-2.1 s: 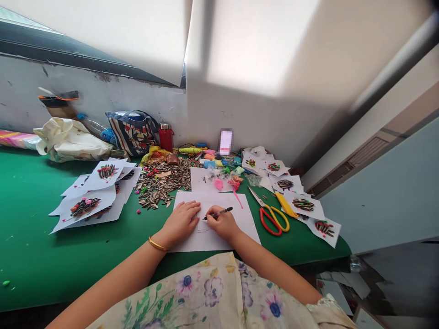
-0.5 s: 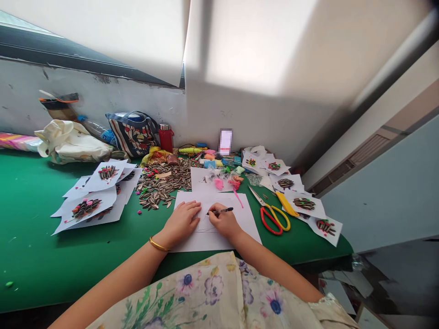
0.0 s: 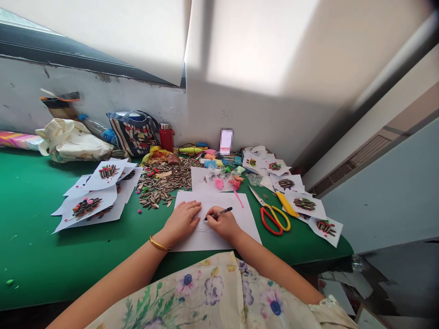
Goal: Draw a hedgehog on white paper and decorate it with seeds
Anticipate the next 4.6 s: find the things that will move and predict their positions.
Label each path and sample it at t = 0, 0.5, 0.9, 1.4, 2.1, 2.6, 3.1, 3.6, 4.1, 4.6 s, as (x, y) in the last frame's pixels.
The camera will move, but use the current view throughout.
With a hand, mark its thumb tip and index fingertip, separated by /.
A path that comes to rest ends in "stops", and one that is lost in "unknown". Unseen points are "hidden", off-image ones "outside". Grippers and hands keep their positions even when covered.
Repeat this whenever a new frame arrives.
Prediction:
right hand: (210, 217)/(206, 219) (210, 217)/(207, 219) (214, 215)/(211, 216) (213, 211)/(210, 213) (214, 212)/(211, 213) (215, 212)/(212, 214) (215, 214)/(212, 216) (214, 211)/(211, 213) (212, 212)/(208, 213) (216, 209)/(211, 208)

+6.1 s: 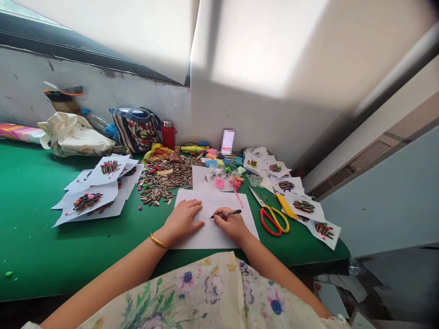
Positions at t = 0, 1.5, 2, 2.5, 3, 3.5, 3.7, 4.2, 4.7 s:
black pen: (226, 214) (238, 211) (223, 215) (223, 216) (228, 213) (228, 215) (222, 218) stops
right hand: (216, 217)/(213, 216) (227, 210)/(224, 210) (215, 214)/(211, 214) (215, 215)/(210, 214) (218, 212)/(215, 211) (218, 214)/(215, 213) (213, 218)/(210, 219) stops

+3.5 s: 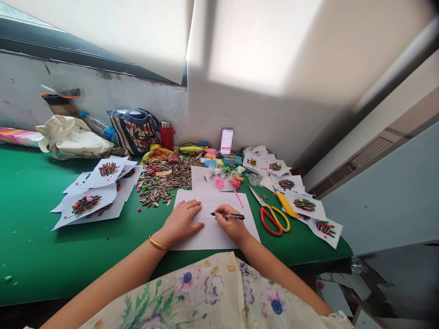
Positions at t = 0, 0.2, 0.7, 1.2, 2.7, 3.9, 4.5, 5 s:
black pen: (228, 216) (222, 218) (221, 217) (222, 216) (230, 215) (231, 214) (234, 213) (236, 211)
right hand: (217, 214)/(215, 214) (212, 218)/(210, 220) (212, 219)/(210, 220) (214, 216)/(211, 218) (221, 216)/(220, 218) (223, 216)/(221, 219) (226, 213)/(225, 216) (228, 213)/(228, 216)

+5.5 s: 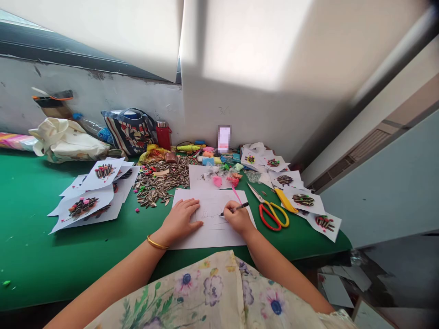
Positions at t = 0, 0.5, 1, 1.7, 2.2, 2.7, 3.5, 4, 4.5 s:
black pen: (235, 209) (235, 209) (238, 207) (239, 206) (223, 206) stops
right hand: (227, 211)/(226, 214) (227, 210)/(226, 213) (231, 208)/(229, 210) (231, 204)/(229, 206) (213, 205)/(211, 207) stops

